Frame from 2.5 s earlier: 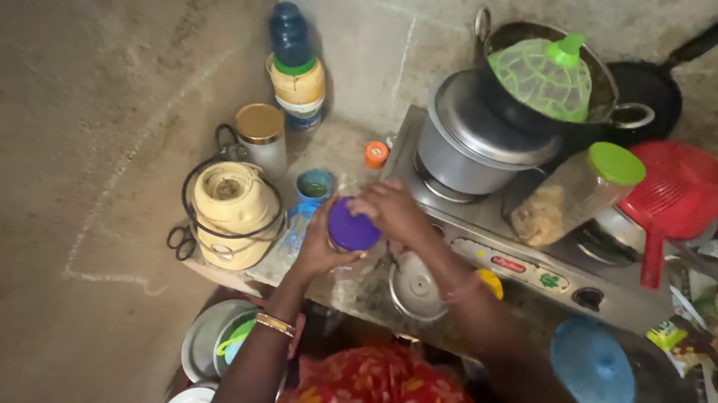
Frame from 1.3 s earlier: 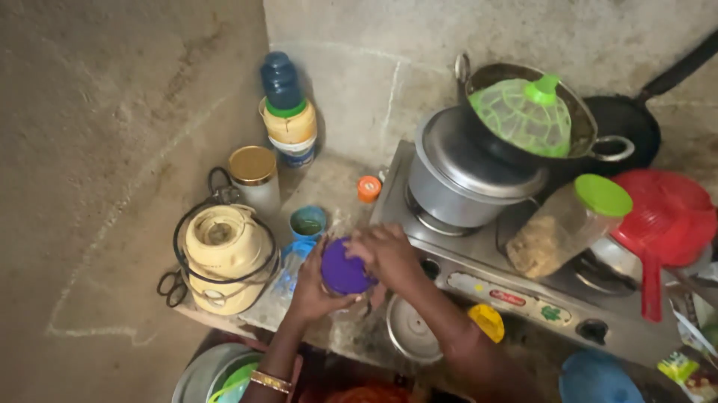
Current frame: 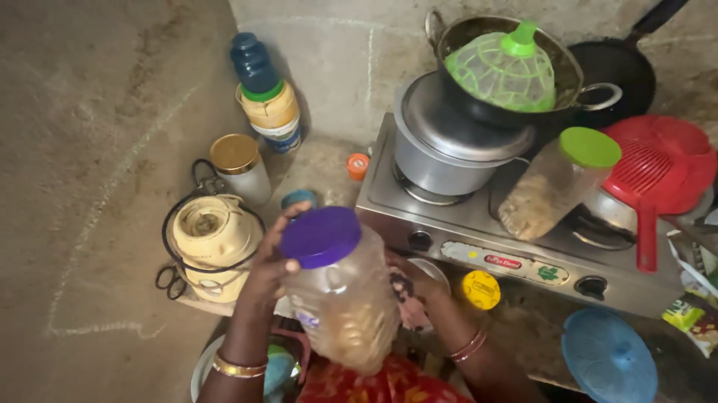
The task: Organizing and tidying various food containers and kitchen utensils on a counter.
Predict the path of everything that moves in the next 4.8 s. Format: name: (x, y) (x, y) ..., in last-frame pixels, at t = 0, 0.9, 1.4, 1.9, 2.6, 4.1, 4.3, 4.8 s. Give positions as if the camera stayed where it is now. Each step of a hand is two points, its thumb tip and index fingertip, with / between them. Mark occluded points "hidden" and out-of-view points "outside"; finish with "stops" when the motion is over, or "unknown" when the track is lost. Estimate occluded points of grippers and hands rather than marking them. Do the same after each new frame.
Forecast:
clear plastic jar with purple lid: (340, 289) (320, 240) (313, 238) (323, 256) (325, 244) (331, 264) (324, 260) (330, 244)
pink cloth with dark pattern: (408, 300) (343, 233) (335, 260) (387, 223) (355, 241) (366, 261) (355, 269) (376, 275)
left hand: (297, 265)/(307, 207) (316, 239)/(256, 197) (318, 252)/(240, 200) (308, 266)/(251, 204) (280, 250)/(305, 241) (281, 271)/(312, 259) (283, 271)/(309, 250) (318, 267)/(280, 211)
right hand: (397, 296)/(379, 253) (341, 256)/(344, 232) (343, 272)/(334, 243) (388, 229)/(386, 206) (364, 249)/(352, 235) (354, 269)/(349, 254) (367, 267)/(357, 260) (364, 273)/(348, 254)

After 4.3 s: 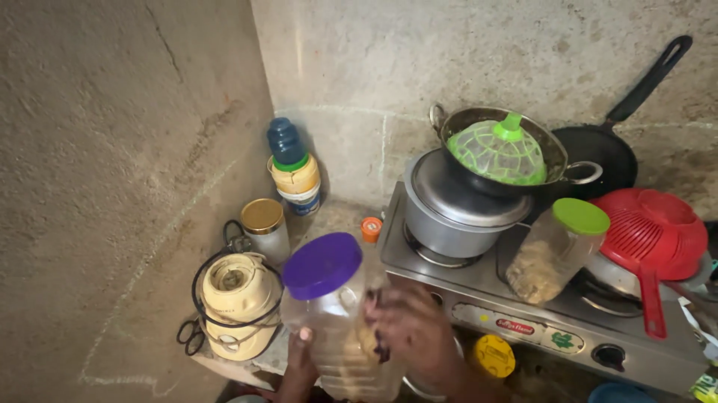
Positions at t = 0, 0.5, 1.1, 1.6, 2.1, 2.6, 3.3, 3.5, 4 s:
clear plastic jar with purple lid: (342, 319) (351, 301) (340, 281) (339, 279) (353, 293) (354, 297) (337, 291) (333, 287) (333, 282)
pink cloth with dark pattern: (378, 325) (399, 329) (387, 303) (416, 330) (425, 343) (421, 343) (405, 340) (402, 338) (404, 317)
left hand: (304, 330)/(328, 309) (342, 324)/(305, 270) (331, 291)/(293, 237) (334, 295)/(293, 242) (344, 325)/(318, 260) (356, 342)/(346, 277) (360, 328)/(327, 256) (361, 319)/(340, 252) (359, 323)/(348, 259)
right hand: (389, 322)/(380, 315) (388, 327)/(372, 308) (387, 278)/(380, 270) (398, 283)/(392, 272) (386, 288)/(374, 275) (387, 274)/(377, 264) (369, 299)/(360, 289) (370, 261)/(367, 254) (377, 283)/(380, 273)

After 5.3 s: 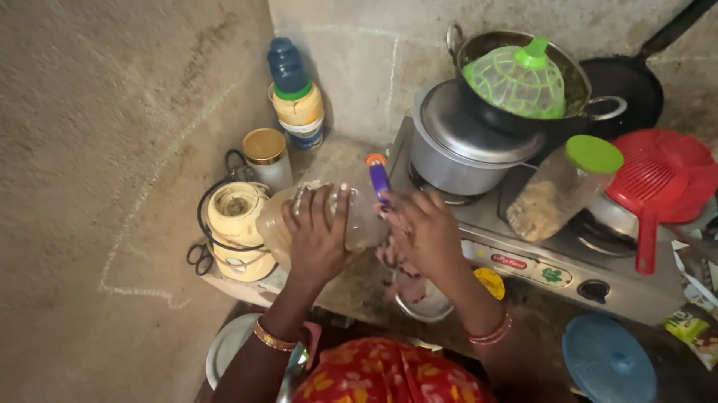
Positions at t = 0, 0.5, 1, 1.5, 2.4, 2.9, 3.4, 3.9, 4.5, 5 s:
clear plastic jar with purple lid: (325, 221) (332, 235) (358, 236) (367, 225) (363, 225) (348, 247) (365, 246) (365, 250) (340, 237) (339, 228)
pink cloth with dark pattern: (399, 266) (399, 271) (422, 291) (413, 273) (407, 288) (439, 275) (427, 278) (422, 195) (438, 217) (398, 231)
left hand: (366, 249)/(343, 188) (378, 255)/(342, 198) (400, 263)/(362, 205) (396, 265)/(337, 205) (395, 253)/(327, 206) (340, 256)/(320, 217) (311, 231)/(308, 214) (356, 250)/(322, 218) (316, 236)/(307, 213) (304, 228)/(315, 207)
right hand: (391, 222)/(382, 202) (387, 226)/(382, 214) (414, 245)/(406, 227) (416, 262)/(408, 238) (404, 269)/(398, 258) (473, 216)/(452, 206) (430, 252)/(396, 232) (433, 178)/(433, 177) (430, 232)/(445, 185) (401, 247)/(400, 221)

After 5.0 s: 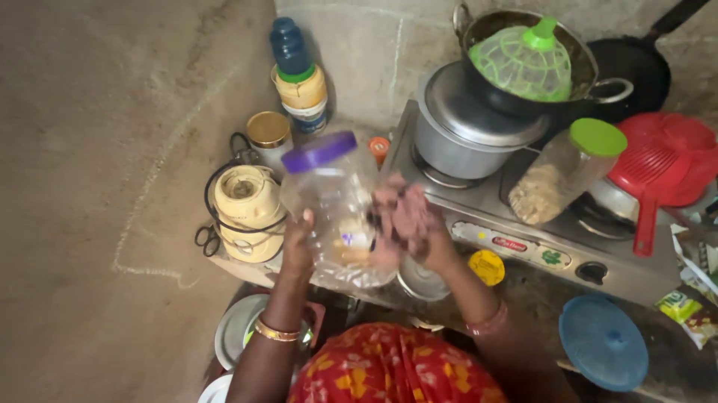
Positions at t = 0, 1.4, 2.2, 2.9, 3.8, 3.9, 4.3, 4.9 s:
clear plastic jar with purple lid: (340, 213) (367, 176) (361, 191) (362, 172) (377, 190) (384, 188) (356, 180) (368, 235)
pink cloth with dark pattern: (399, 218) (406, 228) (423, 236) (416, 222) (416, 230) (418, 231) (459, 211) (421, 184)
left hand: (305, 210)/(317, 191) (360, 222)/(289, 179) (328, 226)/(313, 192) (374, 223)/(286, 182) (360, 240)/(296, 175) (362, 242)/(304, 174) (342, 231)/(296, 169) (355, 250)/(331, 203)
right hand: (401, 234)/(401, 208) (389, 250)/(389, 220) (426, 236)/(416, 204) (396, 237)/(417, 204) (411, 238)/(420, 201) (409, 247)/(412, 206) (455, 214)/(464, 192) (414, 197)/(409, 192)

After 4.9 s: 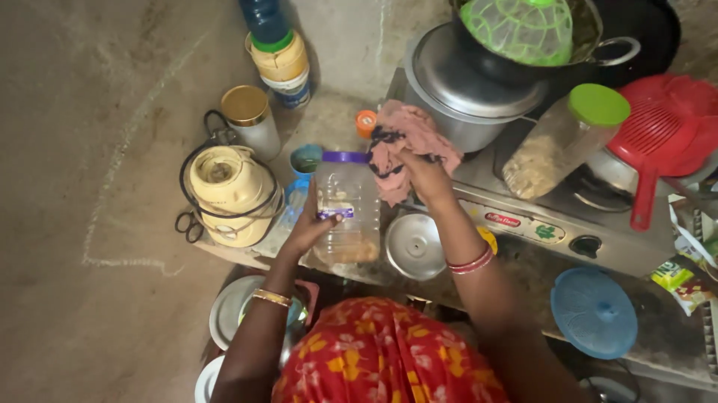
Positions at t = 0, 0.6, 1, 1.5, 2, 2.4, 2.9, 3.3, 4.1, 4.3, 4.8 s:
clear plastic jar with purple lid: (347, 208) (331, 210) (304, 120) (333, 49) (313, 56) (318, 60) stops
pink cloth with dark pattern: (406, 148) (389, 187) (401, 181) (355, 112) (333, 110) (348, 77) (376, 91) (357, 156) (352, 155) (358, 173) (348, 182)
small orange container: (366, 123) (366, 123) (366, 123) (366, 123) (366, 123) (354, 131) (343, 138) (341, 167) (335, 168) (342, 178) (335, 156)
left hand: (339, 222)/(311, 173) (307, 197)/(335, 198) (333, 172)/(256, 124) (322, 80)/(297, 48) (331, 88)/(289, 70) (341, 112)/(336, 93) (347, 130)/(329, 106) (350, 173)/(345, 119) (355, 177)/(340, 126) (352, 190)/(348, 138) (339, 145)/(329, 115)
right hand: (399, 162)/(393, 157) (376, 194)/(370, 177) (393, 175)/(390, 162) (348, 100)/(351, 85) (326, 101)/(331, 88) (339, 75)/(345, 62) (369, 92)/(366, 78) (348, 159)/(335, 143) (347, 179)/(340, 158) (362, 182)/(347, 172) (345, 173)/(339, 148)

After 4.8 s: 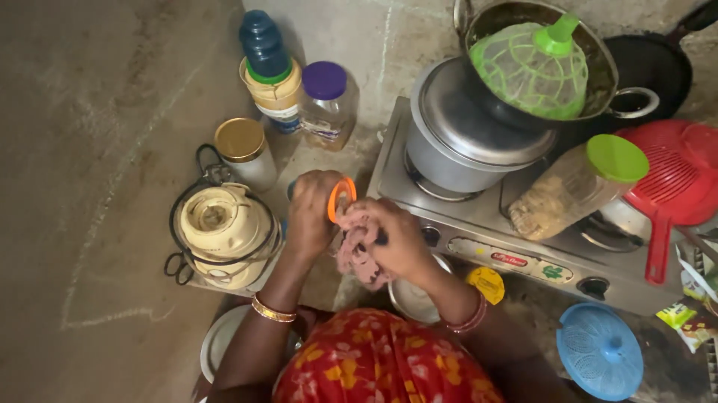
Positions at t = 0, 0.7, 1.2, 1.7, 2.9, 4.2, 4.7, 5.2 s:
pink cloth with dark pattern: (361, 246) (369, 200) (380, 223) (363, 196) (315, 129) (313, 179) (341, 201) (313, 192)
small orange container: (340, 201) (347, 205) (349, 197) (341, 191) (348, 144) (362, 174) (366, 175) (332, 182)
left hand: (350, 204)/(341, 176) (361, 223)/(349, 173) (358, 211)/(345, 165) (354, 202)/(349, 162) (302, 114)/(328, 100) (298, 156)/(328, 146) (332, 179)/(345, 163) (308, 176)/(322, 161)
right hand: (357, 236)/(352, 209) (362, 227)/(348, 195) (383, 229)/(367, 202) (380, 220)/(375, 151) (346, 176)/(349, 115) (346, 203)/(349, 151) (352, 203)/(366, 152) (326, 206)/(330, 153)

